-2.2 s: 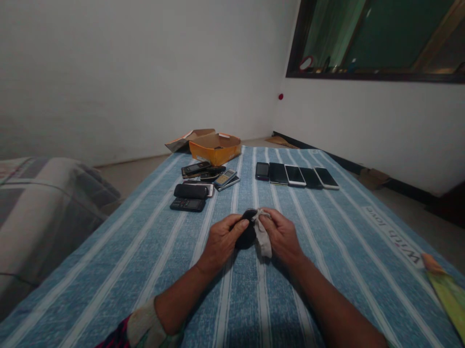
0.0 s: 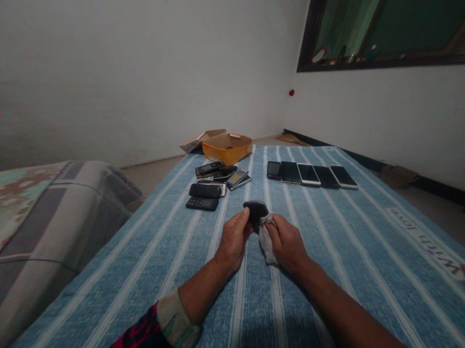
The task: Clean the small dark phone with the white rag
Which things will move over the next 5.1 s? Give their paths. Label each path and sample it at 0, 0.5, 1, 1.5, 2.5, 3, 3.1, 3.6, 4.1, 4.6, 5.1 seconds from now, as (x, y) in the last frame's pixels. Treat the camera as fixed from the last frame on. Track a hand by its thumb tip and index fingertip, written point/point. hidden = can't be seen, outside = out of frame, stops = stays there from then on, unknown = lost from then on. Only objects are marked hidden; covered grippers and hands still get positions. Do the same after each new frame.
small dark phone: (256, 217) (252, 222) (251, 222) (252, 223) (247, 222) (248, 221) (248, 221) (253, 223) (249, 225) (248, 221) (251, 220)
white rag: (267, 240) (264, 238) (259, 241) (269, 241) (262, 245) (265, 245) (263, 245) (261, 240) (259, 240) (254, 239) (258, 236)
left hand: (250, 209)/(258, 212) (258, 216)/(249, 214) (259, 215)/(252, 217) (258, 215)/(249, 217) (259, 218)/(251, 216) (259, 217)/(252, 216) (259, 217)/(253, 217) (255, 215)/(255, 218) (249, 214)/(253, 219) (251, 214)/(253, 216) (253, 214)/(255, 215)
right hand: (269, 223)/(265, 228) (263, 229)/(258, 228) (260, 223)/(251, 227) (267, 222)/(259, 223) (257, 223)/(247, 224) (259, 224)/(249, 224) (258, 223)/(249, 224) (256, 222)/(248, 222) (256, 223)/(247, 225) (251, 220)/(241, 220) (255, 215)/(251, 215)

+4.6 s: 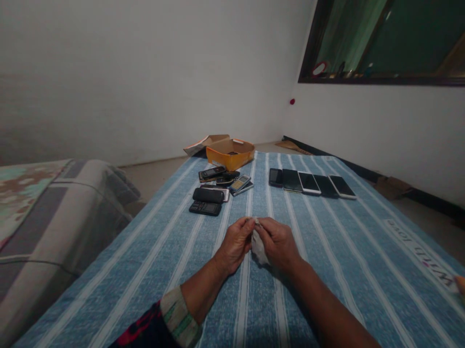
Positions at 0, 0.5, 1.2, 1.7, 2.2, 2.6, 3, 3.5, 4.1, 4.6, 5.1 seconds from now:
white rag: (259, 246) (262, 243) (258, 241) (256, 243) (263, 242) (256, 244) (261, 247) (263, 244) (266, 244) (274, 245) (267, 247)
left hand: (257, 221)/(257, 223) (259, 221)/(259, 222) (259, 221)/(260, 222) (261, 222)/(262, 222) (259, 220)/(260, 223) (263, 223)/(263, 224) (265, 227)/(262, 222) (266, 229)/(263, 220) (261, 221)/(259, 220) (254, 215)/(252, 216) (264, 226)/(258, 219)
right hand: (256, 226)/(246, 227) (260, 222)/(256, 222) (260, 223)/(249, 225) (258, 231)/(249, 231) (264, 236)/(260, 231) (259, 231)/(250, 228) (262, 234)/(253, 230) (264, 234)/(254, 223) (269, 237)/(261, 230) (279, 237)/(267, 232) (271, 239)/(255, 228)

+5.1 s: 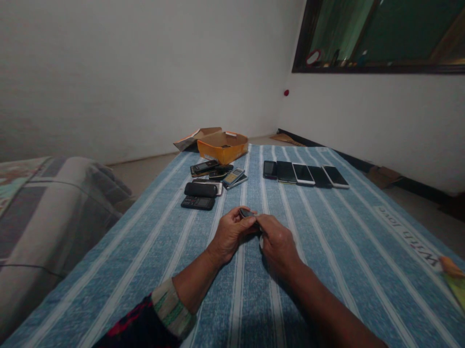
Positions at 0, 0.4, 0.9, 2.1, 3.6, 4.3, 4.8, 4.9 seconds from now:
left hand: (257, 218)/(251, 212) (257, 216)/(253, 212) (256, 217)/(252, 213) (264, 230)/(262, 216) stops

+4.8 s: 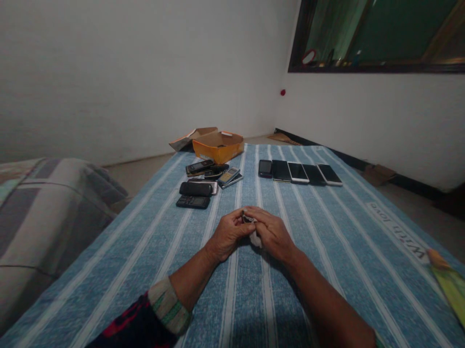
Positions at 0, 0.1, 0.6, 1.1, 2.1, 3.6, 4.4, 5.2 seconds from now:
left hand: (257, 227)/(258, 211) (257, 226)/(257, 211) (256, 227)/(255, 210) (254, 226)/(250, 212) (252, 223)/(247, 210) (250, 217)/(245, 207) (246, 211)/(242, 208) (250, 215)/(246, 209)
right hand: (256, 223)/(239, 214) (256, 223)/(239, 214) (258, 221)/(244, 213) (262, 222)/(250, 216) (267, 219)/(258, 217) (256, 228)/(241, 216) (255, 225)/(243, 211) (250, 225)/(239, 215)

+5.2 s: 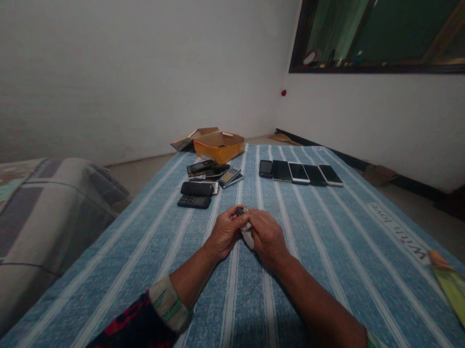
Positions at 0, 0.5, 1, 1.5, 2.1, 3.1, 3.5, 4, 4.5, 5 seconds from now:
small dark phone: (243, 214) (246, 216) (245, 214) (246, 214) (246, 218) (248, 220) (249, 222) (249, 222) (250, 222) hidden
white rag: (248, 234) (253, 232) (259, 234) (264, 237) (252, 234) (250, 232) (260, 238) (251, 233) (263, 238) (250, 231)
left hand: (251, 215)/(247, 209) (245, 209)/(245, 209) (237, 202)/(241, 208) (235, 201)/(240, 207) (249, 212)/(249, 213) (249, 212)/(252, 222) stops
right hand: (251, 225)/(240, 214) (256, 221)/(245, 214) (260, 217)/(249, 212) (262, 216)/(253, 211) (254, 223)/(242, 216) (251, 222)/(243, 223) (256, 222)/(245, 220) (252, 221)/(244, 220) (259, 222)/(250, 222) (251, 220)/(247, 223)

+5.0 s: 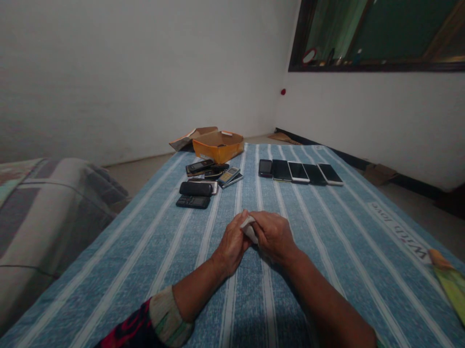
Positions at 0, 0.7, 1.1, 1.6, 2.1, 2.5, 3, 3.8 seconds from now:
white rag: (250, 231) (253, 231) (258, 233) (281, 228) (262, 241) (264, 244) (267, 246) (256, 243)
left hand: (249, 211)/(253, 221) (250, 211)/(254, 222) (253, 213)/(255, 223) (246, 209)/(252, 218) (244, 207)/(250, 217) (243, 207)/(248, 215) (242, 206)/(247, 214) (253, 214)/(255, 218)
right hand: (250, 220)/(247, 223) (255, 220)/(254, 228) (259, 219)/(259, 228) (281, 200)/(277, 208) (259, 219)/(252, 221) (260, 225)/(250, 224) (261, 225)/(251, 225) (254, 222)/(250, 226)

